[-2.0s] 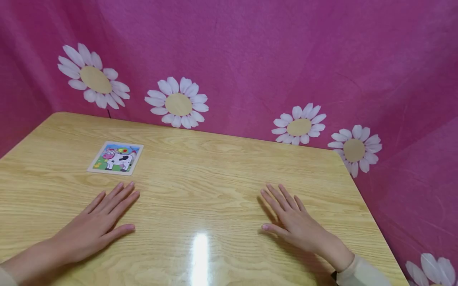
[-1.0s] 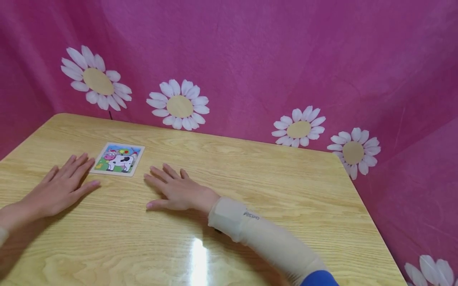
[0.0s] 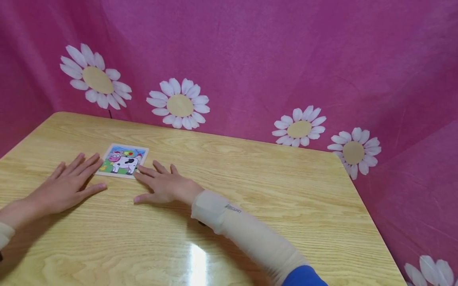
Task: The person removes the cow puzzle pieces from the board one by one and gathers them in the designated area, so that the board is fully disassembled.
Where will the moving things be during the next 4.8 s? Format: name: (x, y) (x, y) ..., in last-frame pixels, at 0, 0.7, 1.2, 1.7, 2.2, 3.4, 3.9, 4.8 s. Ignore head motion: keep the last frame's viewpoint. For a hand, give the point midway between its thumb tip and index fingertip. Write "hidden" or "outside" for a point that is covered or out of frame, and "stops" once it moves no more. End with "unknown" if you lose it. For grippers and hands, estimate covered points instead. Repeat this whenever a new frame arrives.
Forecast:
square wooden puzzle board: (123, 160) (148, 175) (163, 185) (177, 193) (191, 200) (214, 214) stops
blue puzzle piece with cow horns: (117, 151) (141, 165) (155, 173) (169, 181) (183, 188) (203, 200) stops
blue puzzle piece with colorful tree: (128, 153) (153, 167) (167, 175) (182, 183) (196, 189) (216, 201) stops
blue puzzle piece with red windmill: (140, 154) (165, 168) (179, 177) (193, 185) (207, 191) (227, 203) stops
puzzle piece with pink cow snout: (112, 159) (138, 173) (152, 182) (166, 191) (181, 197) (202, 211) stops
white puzzle piece with yellow tab: (124, 160) (149, 175) (163, 184) (177, 193) (192, 200) (214, 213) (214, 213) hidden
puzzle piece with black cow spot: (134, 162) (160, 177) (174, 186) (188, 195) (203, 202) (224, 215) stops
left hand: (113, 170) (137, 187) (150, 196) (164, 207) (178, 216) (196, 234) (196, 233) (223, 228)
right hand: (140, 184) (169, 201) unknown

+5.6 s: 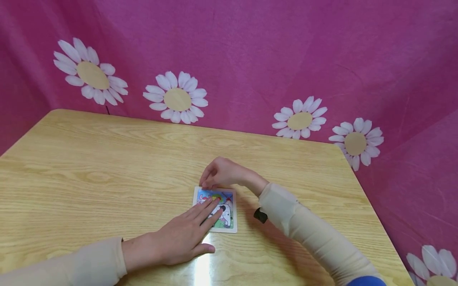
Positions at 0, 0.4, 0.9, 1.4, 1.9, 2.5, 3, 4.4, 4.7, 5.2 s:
blue puzzle piece with cow horns: (204, 195) (204, 194) (210, 187) (246, 182) (251, 182) stops
blue puzzle piece with colorful tree: (217, 195) (217, 195) (217, 195) (217, 195) (217, 195) (217, 195) (217, 195) (215, 197) (215, 196) (239, 188)
right hand: (206, 184) (207, 187) (215, 179) (248, 175) (251, 175) (226, 183) (217, 188) (218, 192) (220, 190) (243, 182)

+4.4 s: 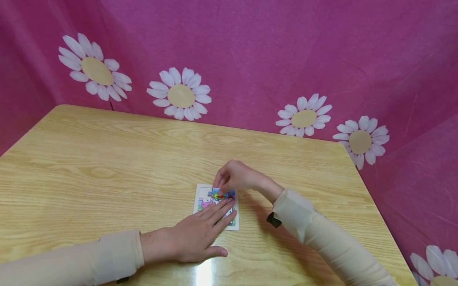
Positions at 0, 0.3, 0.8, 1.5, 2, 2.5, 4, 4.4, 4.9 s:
blue puzzle piece with colorful tree: (218, 194) (217, 193) (242, 186) (272, 181) (279, 182) stops
right hand: (221, 190) (222, 187) (246, 180) (275, 175) (279, 175) (259, 179) (232, 187) stops

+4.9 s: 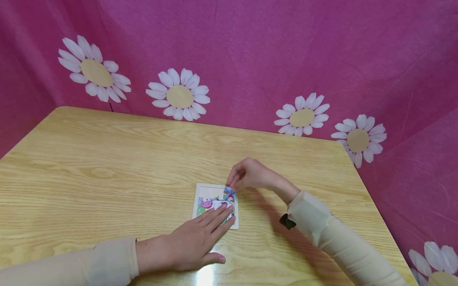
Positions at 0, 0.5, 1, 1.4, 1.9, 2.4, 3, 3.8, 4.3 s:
blue puzzle piece with red windmill: (230, 194) (228, 194) (234, 192) (258, 185) (294, 184) (304, 185) stops
right hand: (233, 185) (232, 188) (237, 186) (260, 181) (294, 179) (303, 180) (296, 180) (227, 191) (208, 193)

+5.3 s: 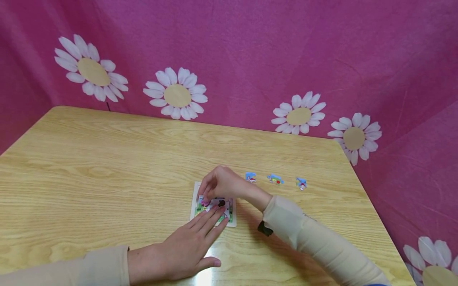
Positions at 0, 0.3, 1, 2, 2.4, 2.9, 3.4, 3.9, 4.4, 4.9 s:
puzzle piece with pink cow snout: (204, 202) (202, 201) (244, 187) (254, 195) stops
white puzzle piece with yellow tab: (215, 203) (215, 203) (215, 203) (215, 203) (215, 203) (215, 203) (214, 202) (214, 201) (226, 191) (254, 188)
right hand: (208, 195) (206, 196) (245, 183) (253, 191) (240, 189) (219, 190) (217, 190) (216, 196) (229, 186) (255, 182)

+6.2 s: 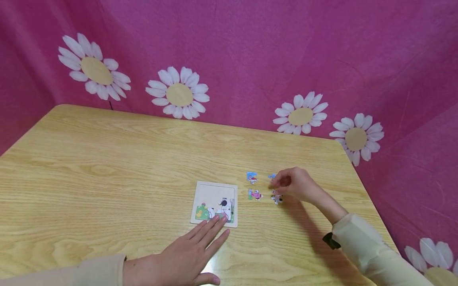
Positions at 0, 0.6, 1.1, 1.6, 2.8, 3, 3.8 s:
puzzle piece with black cow spot: (226, 204) (226, 204) (226, 204) (226, 203) (238, 199) (249, 197) (295, 199)
right hand: (274, 188) (241, 195) (232, 196) (232, 197) (244, 194) (255, 192) (297, 195)

